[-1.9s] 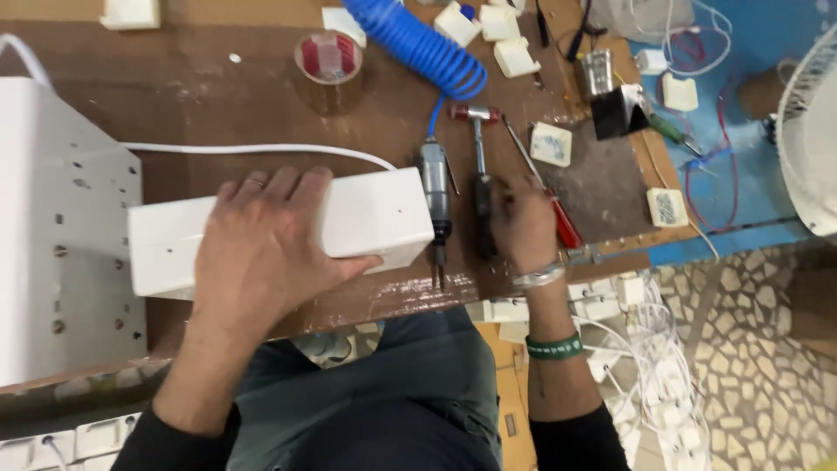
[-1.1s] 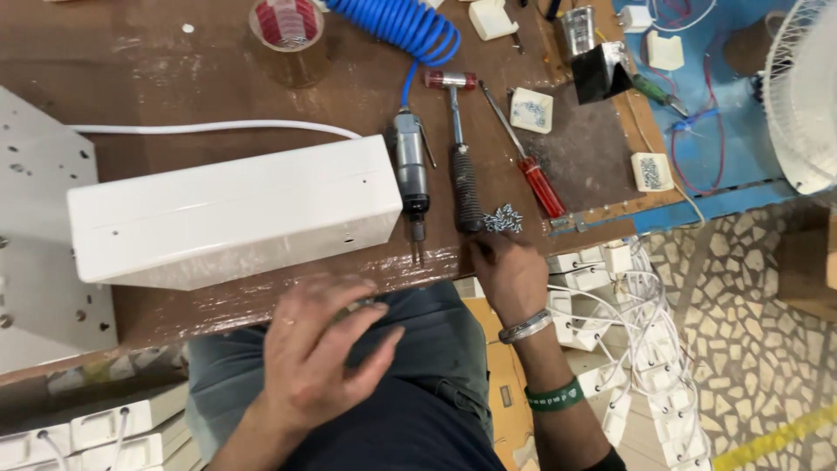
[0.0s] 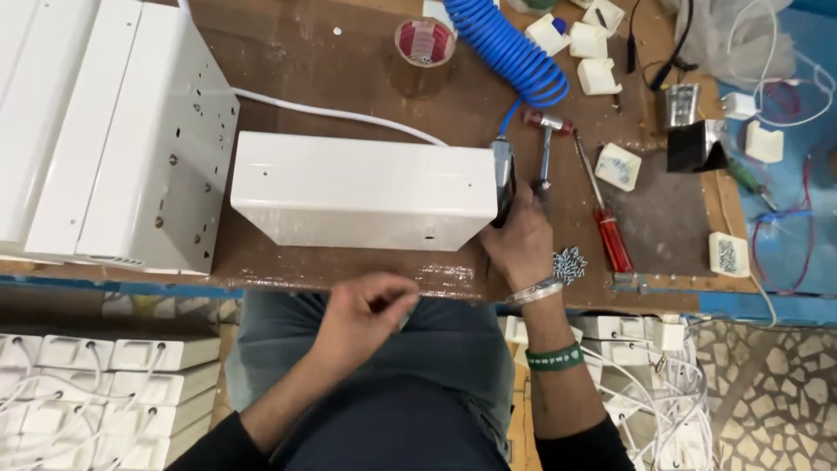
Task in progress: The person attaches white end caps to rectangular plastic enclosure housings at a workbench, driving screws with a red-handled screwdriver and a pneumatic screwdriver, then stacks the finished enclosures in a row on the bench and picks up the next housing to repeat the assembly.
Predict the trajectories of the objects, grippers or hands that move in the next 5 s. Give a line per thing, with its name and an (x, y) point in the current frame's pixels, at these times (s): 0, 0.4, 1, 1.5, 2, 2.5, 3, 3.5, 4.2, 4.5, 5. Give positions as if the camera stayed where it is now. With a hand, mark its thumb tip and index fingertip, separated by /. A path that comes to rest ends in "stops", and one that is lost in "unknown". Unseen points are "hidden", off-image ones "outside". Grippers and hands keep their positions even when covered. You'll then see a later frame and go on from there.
silver pneumatic screwdriver with blue hose: (504, 181) (532, 175) (650, 196) (624, 216) (636, 216) (633, 228) (661, 62) (616, 40) (611, 44) (596, 51) (600, 52)
small silver screw: hidden hidden (460, 285) (447, 272) (446, 269) (458, 287) (478, 192) (478, 178) hidden hidden hidden
left hand: (413, 295)/(414, 284) (445, 286)/(454, 276) (445, 295)/(453, 282) (431, 283)/(444, 267) (433, 281)/(444, 265) (446, 297)/(456, 276) (468, 207)/(472, 145) (468, 187)/(475, 131) (476, 186)/(469, 127) (477, 186)/(466, 128) (458, 190)/(468, 125)
right hand: (483, 214)/(518, 178) (544, 199)/(527, 195) (659, 190)/(618, 164) (625, 186)/(614, 178) (639, 191)/(621, 178) (631, 218)/(610, 172) (563, 76)/(586, 41) (538, 59)/(555, 35) (514, 103)/(530, 73) (505, 107)/(524, 77) (507, 110)/(526, 84)

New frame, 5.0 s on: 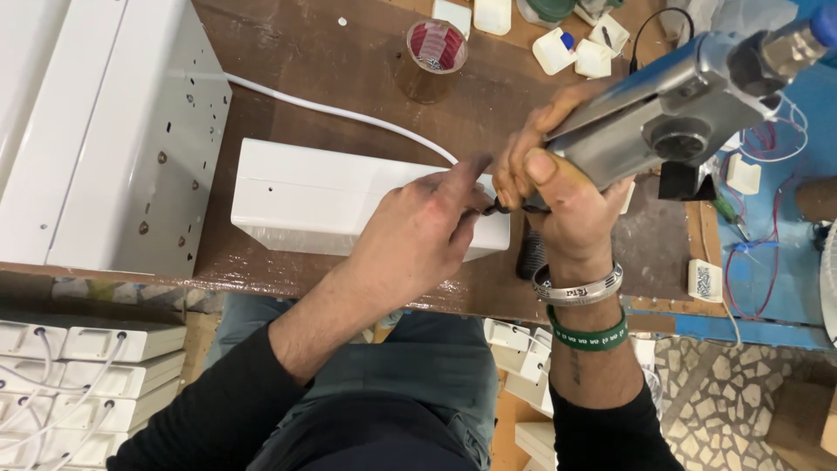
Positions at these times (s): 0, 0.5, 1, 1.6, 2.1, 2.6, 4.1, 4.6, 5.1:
silver pneumatic screwdriver with blue hose: (647, 120) (636, 106) (834, 366) (773, 350) (650, 317) (471, 244) (265, 47) (246, 69) (278, 57)
small silver screw: hidden hidden hidden hidden hidden (345, 296) (215, 239) (224, 228) (226, 224)
left hand: (465, 221)/(482, 158) (465, 214)/(481, 170) (544, 329)/(552, 314) (518, 306)/(517, 302) (414, 330)/(429, 315) (316, 310)/(332, 287) (245, 237)/(118, 181) (249, 225)/(129, 168) (249, 222)/(136, 165)
right hand: (534, 156)/(551, 128) (576, 101)/(586, 75) (788, 334)/(794, 318) (717, 329)/(727, 309) (690, 285)/(678, 245) (453, 226)/(471, 153) (185, 134)/(209, 30) (182, 139)/(198, 57) (207, 140)/(222, 69)

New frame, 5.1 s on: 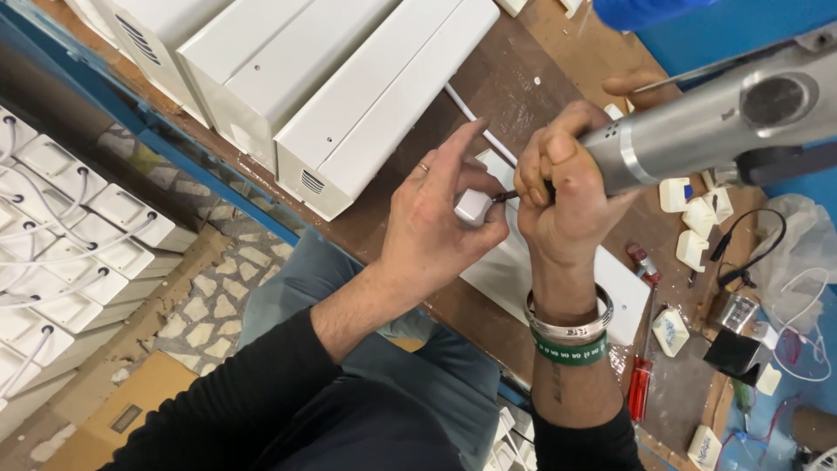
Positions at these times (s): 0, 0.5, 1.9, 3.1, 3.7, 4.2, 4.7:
white rectangular enclosure housing: (521, 255) (521, 255) (521, 255) (552, 266) (572, 254) stops
silver pneumatic screwdriver with blue hose: (693, 131) (712, 159) (706, 144) (776, 463) (718, 391) (657, 312) (625, 249)
left hand: (496, 207)/(482, 118) (498, 205)/(493, 129) (498, 207)/(494, 139) (503, 199)/(501, 154) (533, 188)/(531, 150) (538, 189)/(516, 153) (521, 188)/(503, 151)
right hand: (558, 139)/(604, 99) (590, 155)/(632, 125) (608, 133)/(623, 115) outside/(796, 434) (690, 388)/(722, 389) (635, 329)/(677, 311) (607, 260)/(641, 252)

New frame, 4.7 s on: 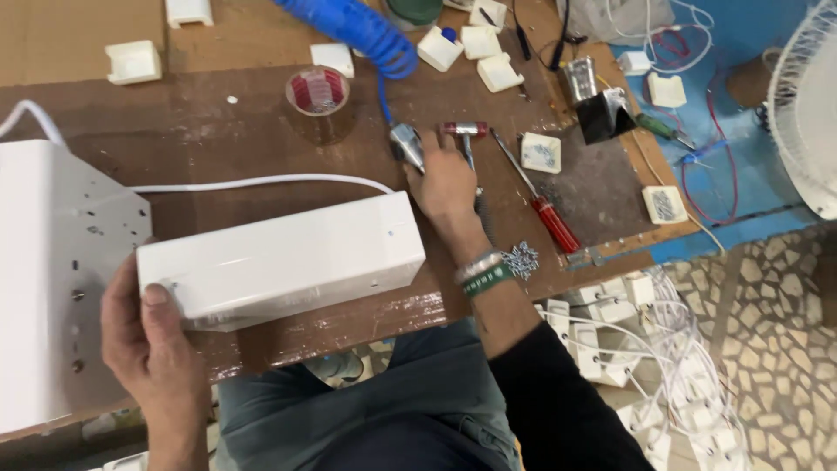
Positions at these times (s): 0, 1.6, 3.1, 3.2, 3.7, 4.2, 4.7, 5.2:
red-handled screwdriver: (541, 207) hidden outside outside (171, 155) outside outside outside
small silver screw: hidden (157, 290) (137, 269) (133, 267) (139, 265) hidden hidden hidden
left hand: (151, 288)/(140, 259) (160, 316)/(154, 285) (141, 278)/(130, 252) (139, 276)/(131, 252) (143, 273)/(134, 253) (164, 266)/(153, 245) (174, 251)/(161, 243) (172, 237)/(164, 228)

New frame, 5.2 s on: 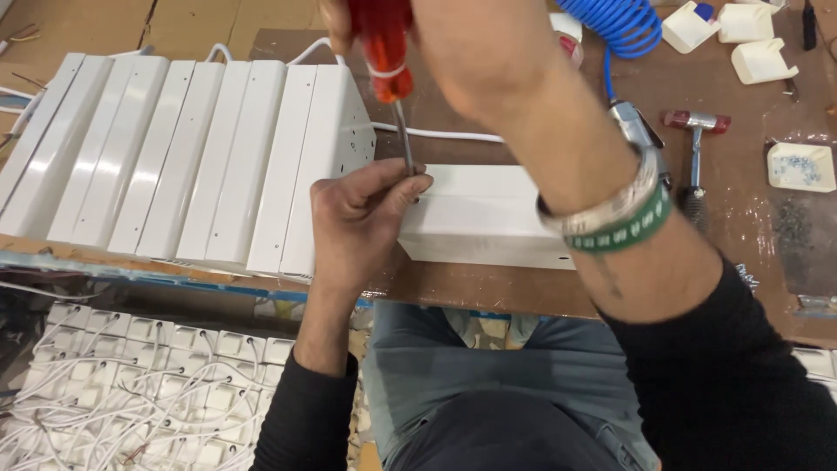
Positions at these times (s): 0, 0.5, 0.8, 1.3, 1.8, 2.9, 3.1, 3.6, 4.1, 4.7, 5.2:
red-handled screwdriver: (388, 72) (390, 86) (403, 101) (387, 92) (377, 93) (451, 101) (626, 126) outside outside (748, 279) (758, 262)
left hand: (423, 180)/(418, 171) (426, 188)/(427, 184) (437, 181)/(413, 180) (424, 178)/(398, 175) (419, 173)/(390, 152) (415, 204)/(407, 168) (428, 203)/(429, 171) (788, 267)/(799, 254) (700, 248)/(710, 243) (676, 268)/(672, 271) (685, 266)/(681, 269)
right hand: outside/(378, 50) outside/(368, 42) outside/(383, 42) (353, 7)/(345, 44) (352, 14)/(335, 48) (466, 5)/(435, 60) (804, 81)/(675, 110) outside outside (797, 296)/(798, 298) (762, 272)/(776, 268)

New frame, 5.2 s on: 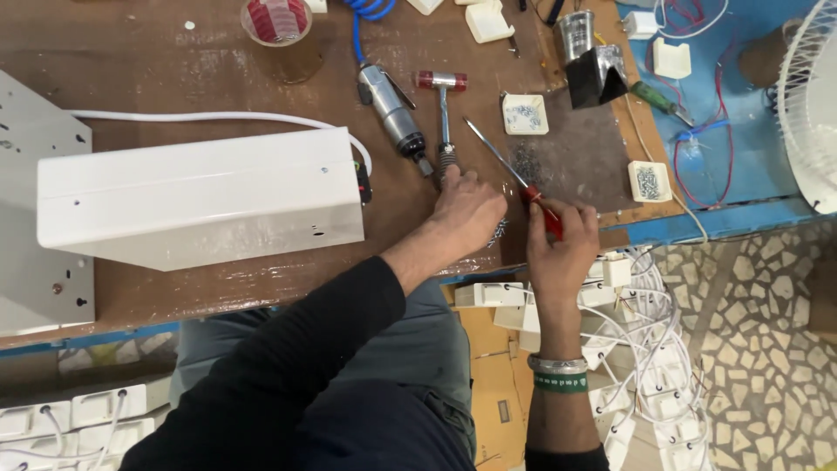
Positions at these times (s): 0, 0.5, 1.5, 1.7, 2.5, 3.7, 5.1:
silver pneumatic screwdriver with blue hose: (394, 114) (394, 114) (297, 84) (179, 99) outside outside outside
small silver screw: hidden hidden (289, 315) (267, 312) (166, 298) (54, 249) (43, 236)
left hand: (488, 213)/(486, 216) (471, 221)/(466, 197) (269, 323)/(282, 302) (206, 317)/(219, 292) (159, 322)/(166, 296) (84, 239)/outside (59, 252)/outside
right hand: (537, 208)/(545, 202) (481, 149)/(493, 140) (310, 87)/(300, 111) (188, 113)/(185, 107) (19, 206)/(21, 163) outside outside

